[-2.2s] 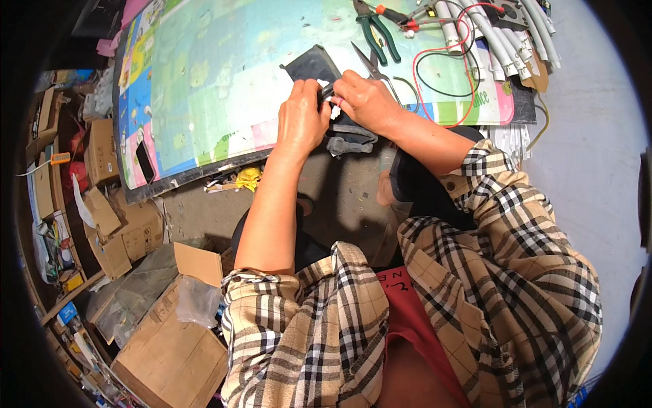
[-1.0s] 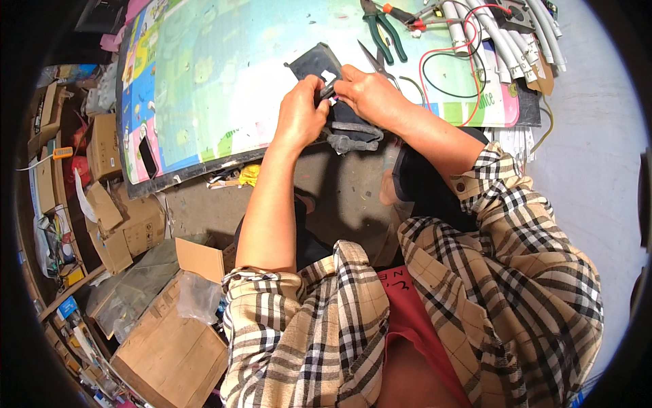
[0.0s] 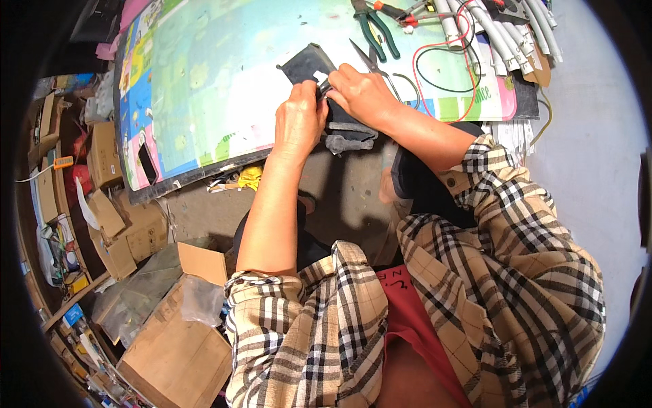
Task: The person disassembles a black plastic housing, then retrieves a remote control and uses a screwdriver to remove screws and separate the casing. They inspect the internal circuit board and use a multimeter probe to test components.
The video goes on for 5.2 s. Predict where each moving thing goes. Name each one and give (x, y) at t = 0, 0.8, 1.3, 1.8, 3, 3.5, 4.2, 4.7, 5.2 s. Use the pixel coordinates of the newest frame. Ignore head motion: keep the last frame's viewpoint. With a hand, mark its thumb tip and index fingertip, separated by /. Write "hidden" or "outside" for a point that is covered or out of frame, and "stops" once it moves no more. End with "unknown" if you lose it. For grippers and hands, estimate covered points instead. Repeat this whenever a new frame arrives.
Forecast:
black plastic housing wrapped with cable: (325, 96) (322, 97) (321, 97) (321, 96) (322, 96) (306, 99) (409, 45) (493, 146) (513, 150)
left hand: (323, 100)/(313, 93) (316, 100)/(308, 92) (320, 94)/(306, 91) (320, 100)/(308, 94) (264, 99)/(261, 89) (275, 109)/(297, 116) (312, 66)/(326, 66) (357, 54)/(353, 60) (278, 108)/(275, 133)
right hand: (333, 93)/(336, 82) (331, 94)/(336, 86) (331, 95)/(335, 91) (330, 88)/(332, 74) (367, 71)/(368, 75) (319, 115)/(336, 111) (402, 92)/(396, 71) (492, 150)/(484, 145) (507, 140)/(498, 141)

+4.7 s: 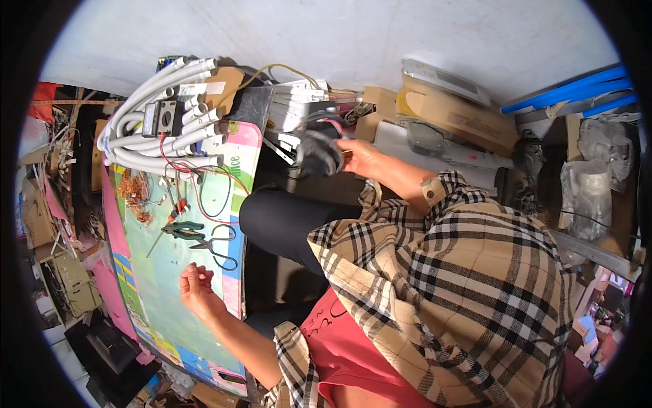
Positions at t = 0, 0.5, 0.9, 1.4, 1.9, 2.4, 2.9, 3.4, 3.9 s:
black plastic housing wrapped with cable: (318, 151) (363, 91) (355, 106) stops
left hand: (188, 266)/(193, 266) (212, 304)/(224, 314) (238, 313)/(244, 311) (274, 283)/(279, 291) (286, 285)/(284, 281) (290, 284)/(291, 281) (284, 274)/(284, 274) (278, 270)/(280, 271) (276, 271)/(278, 272)
right hand: (334, 140)/(328, 144) (358, 89)/(358, 96) (351, 112)/(350, 114) (345, 195)/(347, 196) (364, 200)/(364, 198) (387, 216)/(386, 214) (396, 201)/(398, 201) (436, 186)/(436, 192) (454, 159)/(449, 157)

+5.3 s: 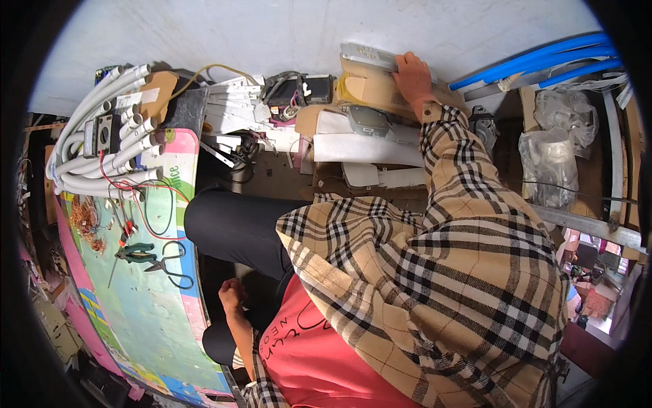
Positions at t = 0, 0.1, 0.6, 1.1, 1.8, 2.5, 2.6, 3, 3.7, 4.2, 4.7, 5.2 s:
silver remote control panel with display and circuit board: (387, 61) (386, 59) (358, 47) (150, 193) (163, 328) (166, 338) (165, 348) (170, 364) (168, 369) (163, 367) (166, 359) (144, 326)
left hand: (235, 279)/(237, 280) (235, 279)/(237, 280) (232, 273)/(235, 274) (198, 289)/(201, 286) (199, 328)/(187, 331) (180, 326)/(177, 318) (180, 336)/(172, 323) (180, 369)/(160, 334) (182, 365)/(156, 344) (170, 356)/(152, 354) (160, 342)/(151, 344) (178, 331)/(168, 329)
right hand: (396, 69)/(398, 62) (401, 66)/(401, 61) (378, 45)/(377, 43) (157, 164)/(162, 163) (161, 307)/(162, 296) (176, 330)/(171, 318) (167, 335)/(166, 324) (145, 311)/(152, 305) (152, 317)/(157, 310) (155, 322)/(165, 316) (156, 333)/(162, 333) (149, 313)/(143, 299)

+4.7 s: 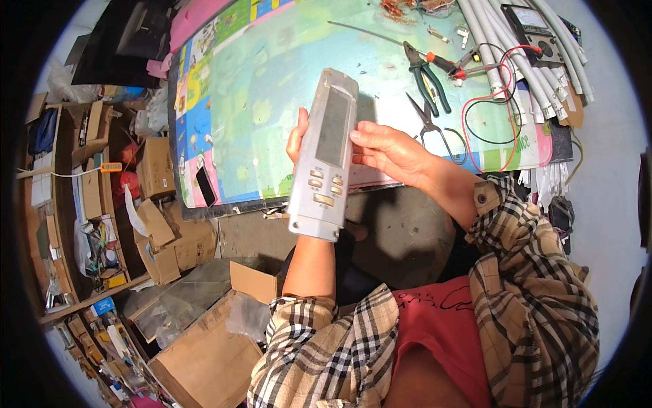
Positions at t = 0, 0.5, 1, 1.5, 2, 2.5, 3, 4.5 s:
silver remote control panel with display and circuit board: (325, 153) (355, 110) (365, 111) (365, 112) (368, 114) (368, 111) (364, 114) (330, 116)
red and black multimeter probes: (473, 64) (473, 64) (473, 64) (473, 64) (473, 64) (473, 64) (473, 64) (473, 32)
left hand: (333, 135)/(306, 117) (319, 145)/(312, 130) (338, 139)/(338, 152) (350, 138)/(354, 135) (356, 142)/(356, 133) (368, 154)/(357, 130) (368, 157)/(348, 131) (284, 150)/(344, 119)
right hand: (352, 130)/(340, 134) (367, 113)/(370, 98) (374, 109)/(379, 98) (376, 107)/(378, 97) (376, 107)/(381, 96) (378, 104)/(383, 94) (370, 114)/(380, 104) (465, 23)/(457, 22)

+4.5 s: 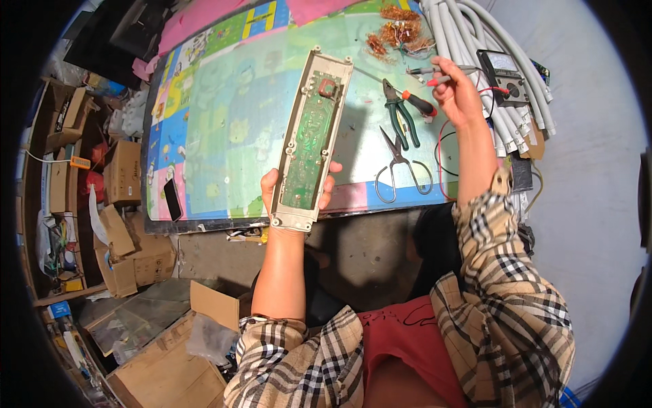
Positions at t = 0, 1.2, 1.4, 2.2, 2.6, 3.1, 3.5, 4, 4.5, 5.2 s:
silver remote control panel with display and circuit board: (312, 140) (330, 140) (331, 142) (334, 142) (333, 144) (335, 147) (339, 144) (338, 146) (339, 145) (342, 137)
red and black multimeter probes: (448, 74) (413, 105) (414, 107) (418, 109) (419, 109) (415, 112) (411, 108) (413, 112) (408, 114) (416, 111)
left hand: (267, 166)/(323, 144) (289, 165)/(338, 146) (292, 166)/(339, 146) (299, 170)/(341, 149) (297, 171)/(336, 147) (296, 168)/(343, 157) (307, 162)/(349, 157) (307, 161)/(347, 155) (304, 165)/(347, 159) (337, 175)/(347, 164)
right hand: (442, 67)/(435, 64) (396, 92)/(384, 90) (395, 92)/(383, 91) (394, 92)/(383, 95) (388, 94)/(378, 98) (386, 98)/(377, 100) (394, 96)/(382, 97) (392, 99)/(383, 98) (385, 106)/(378, 100) (399, 96)/(389, 97)

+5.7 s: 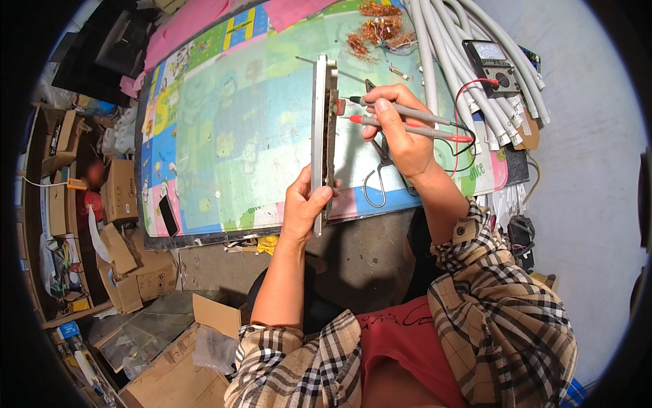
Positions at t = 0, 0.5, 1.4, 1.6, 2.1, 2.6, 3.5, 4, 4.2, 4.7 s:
silver remote control panel with display and circuit board: (324, 144) (291, 153) (299, 160) (293, 162) (290, 164) (292, 160) (301, 161) (295, 154) (293, 137) (296, 136)
red and black multimeter probes: (397, 116) (406, 115) (394, 132) (397, 127) (388, 112) (387, 115) (385, 116) (391, 110) (403, 105) (399, 107)
left hand: (330, 187)/(330, 167) (338, 209)/(324, 161) (341, 198)/(326, 169) (321, 212)/(327, 163) (246, 191)/(318, 167) (250, 183)/(320, 167) (260, 182)/(327, 164) (308, 181)/(308, 163) (303, 178)/(260, 153) (304, 180)/(259, 151)
right hand: (380, 101)/(371, 103) (397, 96)/(375, 99) (378, 117)/(357, 125) (390, 106)/(365, 116) (374, 95)/(357, 101) (370, 97)/(353, 102) (365, 101)/(354, 107) (376, 93)/(362, 100) (387, 87)/(374, 94) (384, 89)/(371, 97)

